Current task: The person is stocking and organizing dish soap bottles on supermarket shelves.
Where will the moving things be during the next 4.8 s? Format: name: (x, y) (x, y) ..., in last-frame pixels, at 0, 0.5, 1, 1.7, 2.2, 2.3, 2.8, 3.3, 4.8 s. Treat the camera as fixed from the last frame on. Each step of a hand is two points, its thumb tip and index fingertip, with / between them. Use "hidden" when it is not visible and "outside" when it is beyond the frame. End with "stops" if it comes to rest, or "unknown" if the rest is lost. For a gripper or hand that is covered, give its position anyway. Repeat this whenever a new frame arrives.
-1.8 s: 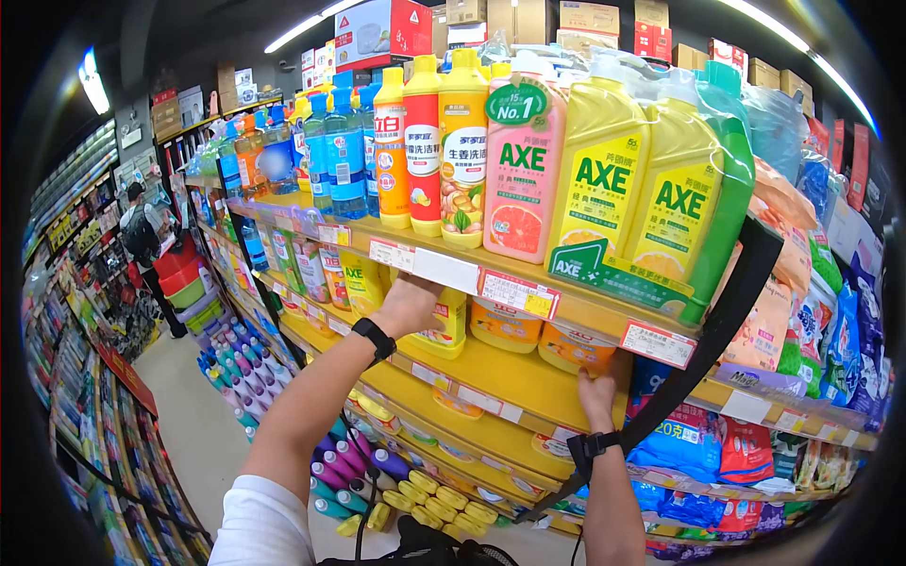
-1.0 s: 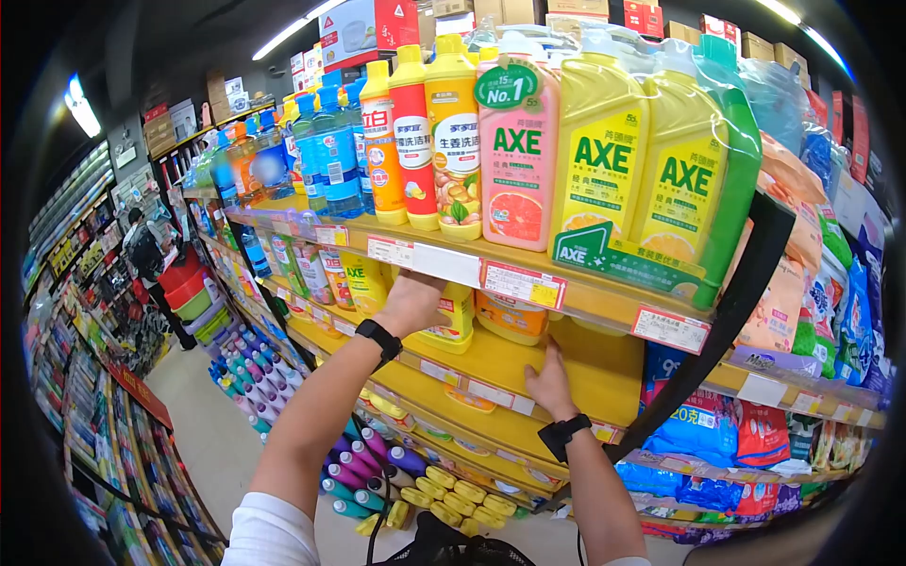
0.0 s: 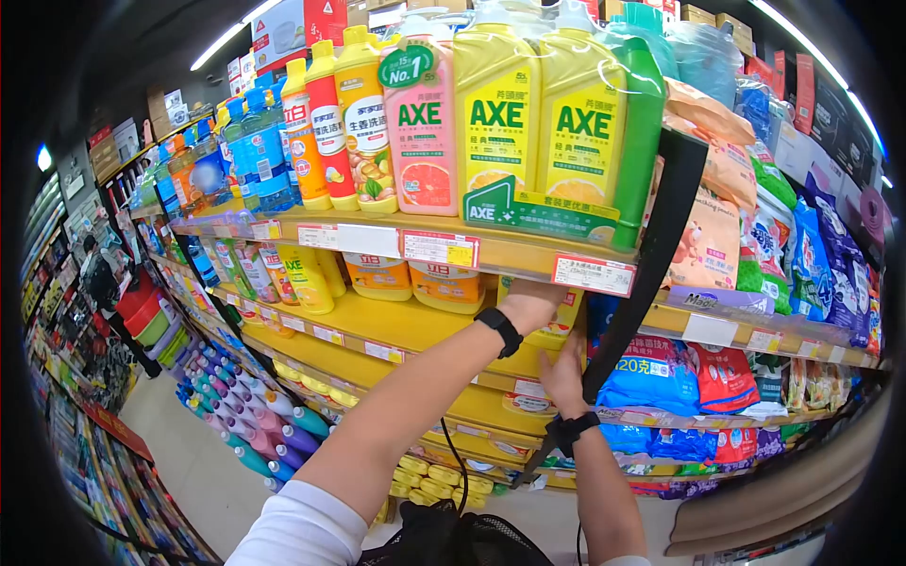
left hand: (548, 310)/(563, 274) (562, 291)/(565, 275) (557, 268)/(551, 255) (424, 329)/(414, 304) (371, 333)/(362, 316) (371, 333)/(361, 316) (372, 332)/(363, 316) (373, 331)/(365, 315) (405, 255)/(408, 233)
right hand: (539, 352)/(572, 325) (542, 354)/(573, 328) (539, 354)/(567, 324) (539, 346)/(570, 330) (558, 350)/(579, 329) stops

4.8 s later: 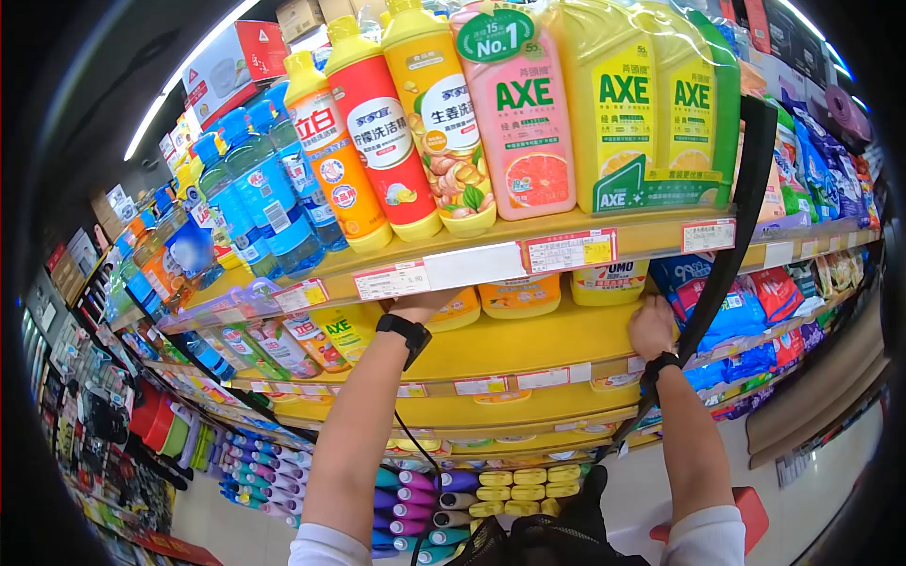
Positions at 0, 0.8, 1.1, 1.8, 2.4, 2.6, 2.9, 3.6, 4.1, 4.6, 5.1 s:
yellow OMO dish soap jug: (610, 282) (610, 282) (610, 282) (610, 282) (610, 282) (610, 282) (610, 282) (610, 282) (600, 284) (535, 296) (520, 295)
orange Liby dish soap jug: (446, 308) (451, 308) (452, 308) (449, 309) (450, 307) (450, 310) (446, 318) (434, 328) stops
orange Liby dish soap jug: (520, 296) (520, 296) (520, 296) (520, 296) (520, 296) (520, 296) (520, 296) (520, 296) (520, 296) (483, 302) hidden
left hand: (471, 272)/(462, 247) (473, 270)/(465, 250) (473, 267)/(466, 248) (485, 267)/(469, 247) (469, 268)/(454, 246) (469, 268)/(456, 245) (471, 275)/(464, 249) (466, 299)/(441, 265) stops
right hand: (641, 312)/(647, 302) (640, 312)/(646, 300) (640, 313)/(646, 300) (639, 313)/(645, 300) (640, 312)/(645, 302) (640, 311)/(646, 302) (641, 311)/(647, 301) (641, 307)/(650, 289) (614, 282)/(626, 254) (544, 292)/(559, 259) (535, 294)/(550, 260)

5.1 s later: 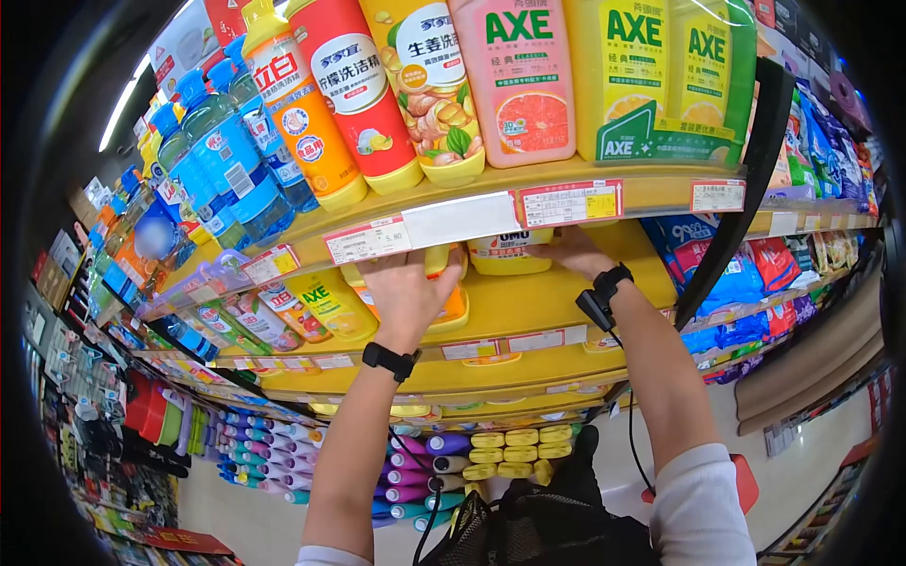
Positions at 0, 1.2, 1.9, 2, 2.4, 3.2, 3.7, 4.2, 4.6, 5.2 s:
orange Liby dish soap jug: (422, 291) (608, 261) (604, 250) (594, 255) (593, 250) (606, 240) stops
left hand: (453, 256)/(424, 221) (670, 243)/(659, 200) (663, 221)/(658, 202) (662, 220)/(656, 202) (654, 234)/(649, 212) (459, 331)/(442, 316) stops
right hand: (527, 251)/(541, 215) (620, 290)/(643, 246) (643, 237)/(631, 227) (640, 236)/(629, 227) (611, 268)/(630, 232) (649, 268)/(642, 248) stops

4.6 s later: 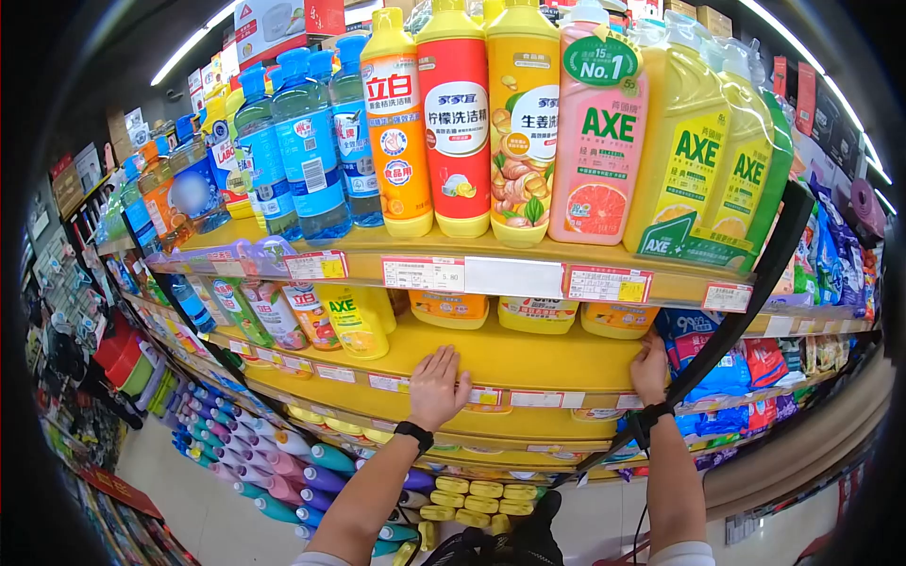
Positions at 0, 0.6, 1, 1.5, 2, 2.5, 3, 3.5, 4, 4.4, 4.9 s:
yellow OMO dish soap jug: (538, 314) (538, 314) (538, 314) (538, 314) (538, 314) (538, 314) (538, 314) (504, 311) (492, 310) (482, 309) (470, 309)
orange Liby dish soap jug: (617, 320) (617, 320) (617, 320) (617, 320) (617, 320) (617, 320) (611, 316) (567, 316) (543, 311) (534, 304) (538, 313)
orange Liby dish soap jug: (449, 308) (449, 308) (449, 308) (462, 311) (454, 310) (445, 332) (446, 332) (450, 332) (452, 335) (478, 339) (520, 345)
left hand: (464, 372)/(455, 356) (465, 372)/(455, 355) (471, 360)/(457, 339) (485, 282)/(482, 258) (477, 276)/(473, 244) (482, 320)/(473, 268) (483, 320)/(467, 265) (483, 322)/(468, 267) (485, 320)/(471, 267) (515, 326)/(499, 273) (571, 338)/(559, 284)
right hand: (645, 352)/(647, 334) (646, 352)/(647, 336) (641, 354)/(647, 333) (639, 357)/(650, 332) (639, 355)/(651, 330) (639, 355)/(649, 329) (621, 314)/(643, 287) (575, 311)/(600, 281) (549, 311)/(579, 281) (536, 310)/(573, 284) (584, 363)/(599, 328)

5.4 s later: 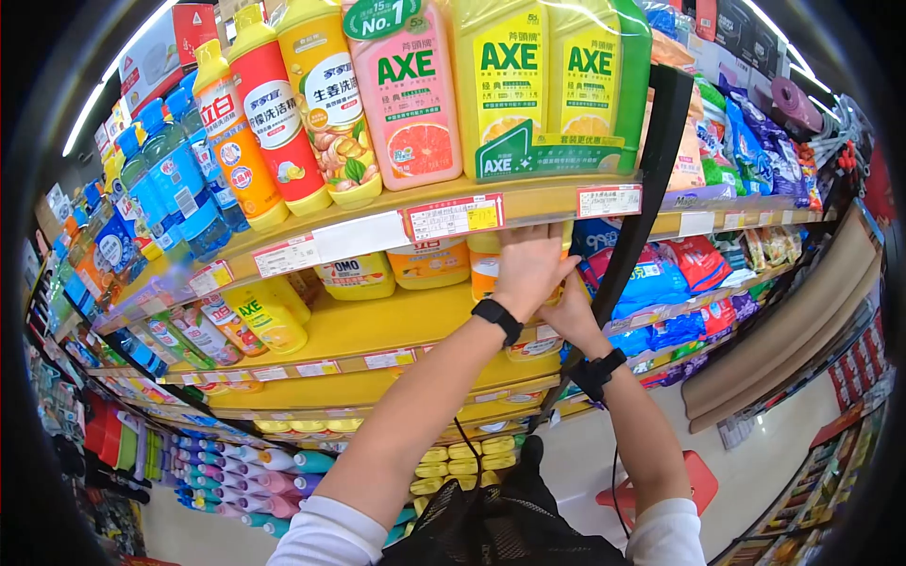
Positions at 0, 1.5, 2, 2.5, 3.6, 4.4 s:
orange Liby dish soap jug: (510, 276) (517, 251) stops
left hand: (575, 260)/(557, 207) (359, 340)/(346, 326) (360, 340)/(347, 326) (360, 340)/(347, 327) (377, 256)/(367, 229) (373, 243)/(364, 211)
right hand: (525, 303)/(557, 255) (536, 279)/(551, 260) stops

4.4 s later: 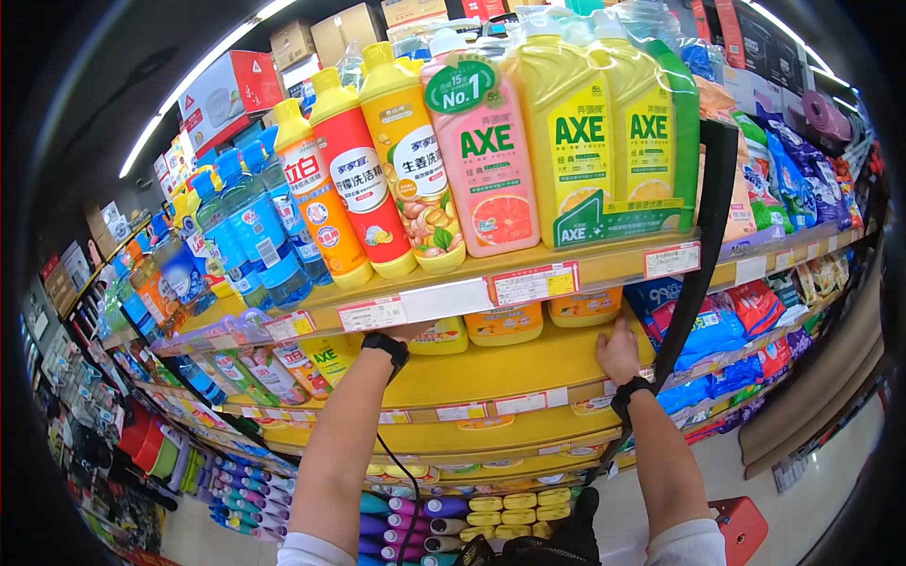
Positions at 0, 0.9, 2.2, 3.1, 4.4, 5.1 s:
yellow OMO dish soap jug: (433, 335) (424, 362) (424, 361) (425, 362) (599, 310) (588, 305)
orange Liby dish soap jug: (504, 324) (504, 324) (461, 332) hidden (430, 334) (425, 335)
orange Liby dish soap jug: (585, 307) (585, 307) (515, 321) (499, 327) (506, 321) (506, 321)
left hand: (449, 302)/(439, 270) (444, 345)/(424, 296) (449, 338)/(418, 301) (449, 336)/(421, 301) (627, 322)/(619, 287) (437, 339)/(430, 340)
right hand: (603, 337)/(621, 310) (603, 336)/(617, 318) (521, 324)/(542, 291) (514, 320)/(509, 292) (603, 320)/(618, 293) (608, 328)/(622, 300)

